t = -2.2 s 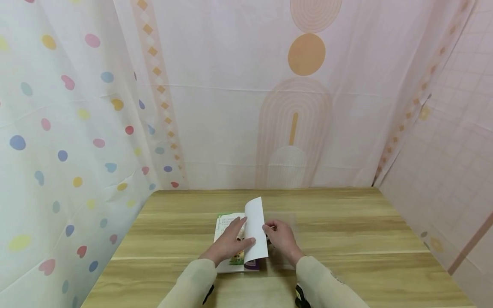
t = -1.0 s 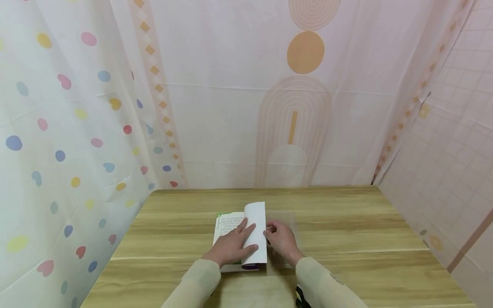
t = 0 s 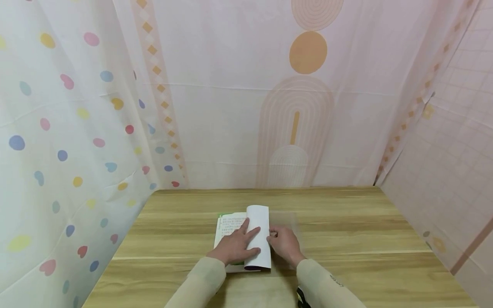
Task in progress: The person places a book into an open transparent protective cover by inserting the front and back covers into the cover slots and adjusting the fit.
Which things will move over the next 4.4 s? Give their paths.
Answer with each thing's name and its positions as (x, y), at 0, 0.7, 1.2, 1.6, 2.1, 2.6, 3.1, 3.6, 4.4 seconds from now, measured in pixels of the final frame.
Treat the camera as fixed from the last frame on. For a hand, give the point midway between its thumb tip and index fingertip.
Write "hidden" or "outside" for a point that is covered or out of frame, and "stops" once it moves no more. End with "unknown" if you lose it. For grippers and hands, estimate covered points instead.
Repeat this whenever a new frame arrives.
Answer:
right hand: (256, 233) (256, 236) (257, 236) (264, 229) (269, 229) (270, 230) (267, 235) (260, 237) (260, 237)

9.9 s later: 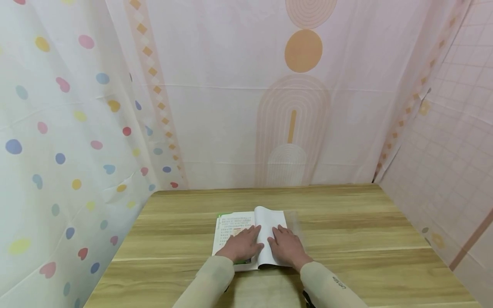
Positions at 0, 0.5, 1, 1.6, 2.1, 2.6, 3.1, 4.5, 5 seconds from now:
transparent plastic book cover: (290, 232) (291, 232) (292, 232) (292, 232) (293, 233) (293, 233) (293, 233) (291, 230) (281, 222)
right hand: (260, 232) (260, 232) (260, 232) (258, 234) (258, 235) (259, 238) (264, 235) (283, 216) (271, 200)

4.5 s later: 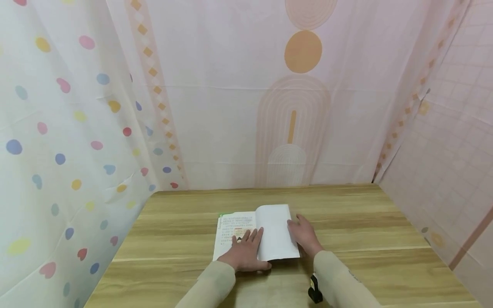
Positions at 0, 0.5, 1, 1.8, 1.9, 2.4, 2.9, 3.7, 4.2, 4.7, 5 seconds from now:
transparent plastic book cover: (290, 230) (281, 222) (265, 229) (259, 234) (258, 235) (253, 238) stops
left hand: (255, 244) (261, 234) (253, 213) (243, 215) (241, 216) (229, 220) (229, 228) (233, 238) (236, 243) (241, 245) (250, 248)
right hand: (283, 216) (271, 200) (255, 214) (249, 234) (250, 236) (252, 242) (253, 242) (253, 243) (253, 242) (256, 239) (260, 232)

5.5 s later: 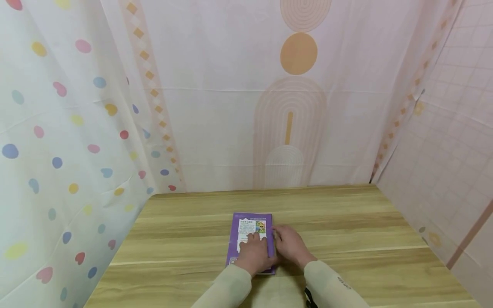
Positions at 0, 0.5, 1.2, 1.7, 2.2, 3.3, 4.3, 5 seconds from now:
purple illustrated children's book: (251, 242) (251, 241) (250, 240) (249, 238) (249, 238) (249, 238) (269, 222) (273, 223)
transparent plastic book cover: (251, 242) (251, 241) (250, 240) (249, 238) (249, 238) (249, 238) (269, 222) (273, 223)
left hand: (258, 248) (259, 250) (260, 248) (257, 244) (257, 246) (255, 243) (257, 211) (245, 209)
right hand: (262, 230) (262, 230) (263, 231) (263, 232) (260, 234) (262, 232) (263, 216) (276, 212)

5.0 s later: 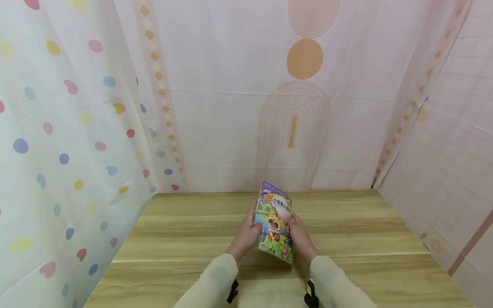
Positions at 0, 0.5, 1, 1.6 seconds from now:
purple illustrated children's book: (275, 224) (270, 231) (270, 240) hidden
transparent plastic book cover: (275, 224) (270, 231) (270, 240) hidden
left hand: (248, 209) (241, 219) (239, 229) unknown
right hand: (279, 214) (279, 219) (279, 227) unknown

